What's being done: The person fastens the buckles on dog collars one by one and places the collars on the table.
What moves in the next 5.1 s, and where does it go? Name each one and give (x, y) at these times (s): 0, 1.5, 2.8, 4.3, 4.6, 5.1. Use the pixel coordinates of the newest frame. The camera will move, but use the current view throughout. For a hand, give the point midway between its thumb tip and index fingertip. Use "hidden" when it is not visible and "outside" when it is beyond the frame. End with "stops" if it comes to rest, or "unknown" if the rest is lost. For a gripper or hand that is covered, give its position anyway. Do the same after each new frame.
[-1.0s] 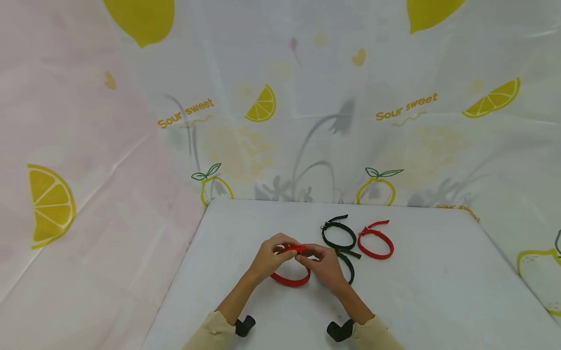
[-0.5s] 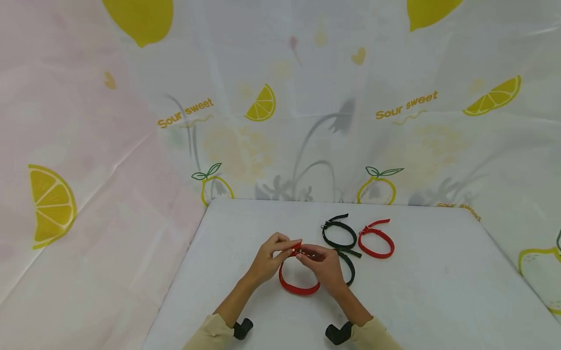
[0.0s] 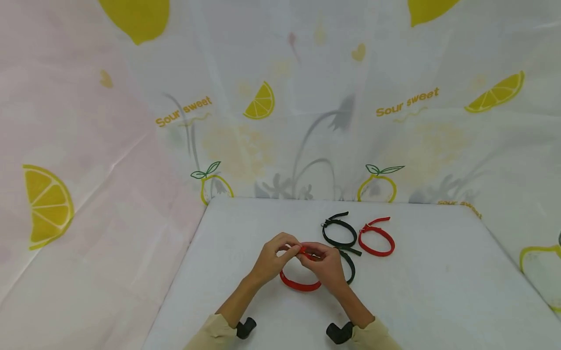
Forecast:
right hand: (294, 252) (298, 254) (311, 253) (319, 250) (314, 255) (302, 259)

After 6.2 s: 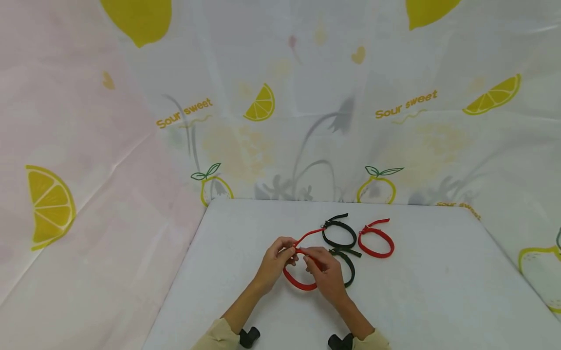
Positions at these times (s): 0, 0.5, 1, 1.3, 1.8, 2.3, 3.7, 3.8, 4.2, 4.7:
left hand: (292, 247) (292, 247) (290, 246) (289, 246) (288, 244) (289, 242) (293, 254) (293, 253) (293, 253) (295, 262)
right hand: (299, 256) (296, 255) (294, 256) (293, 256) (292, 253) (293, 250) (304, 246) (303, 249) (302, 258) (307, 259)

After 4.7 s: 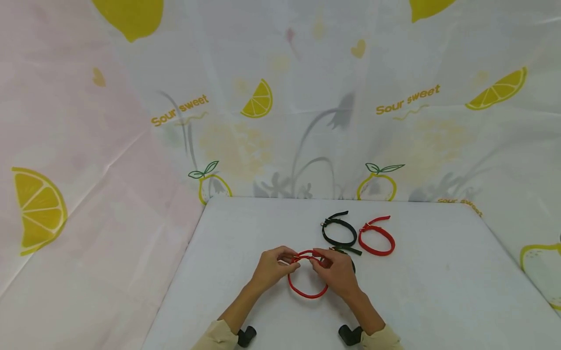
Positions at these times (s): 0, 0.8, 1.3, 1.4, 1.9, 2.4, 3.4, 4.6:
red dog collar: (308, 276) (301, 273) (305, 273) (305, 273) (306, 272) (308, 269) (319, 268) (379, 275)
left hand: (294, 262) (290, 255) (291, 258) (291, 258) (290, 258) (287, 255) (291, 257) (282, 257)
right hand: (307, 258) (307, 256) (310, 254) (310, 254) (312, 255) (318, 258) (330, 259) (391, 269)

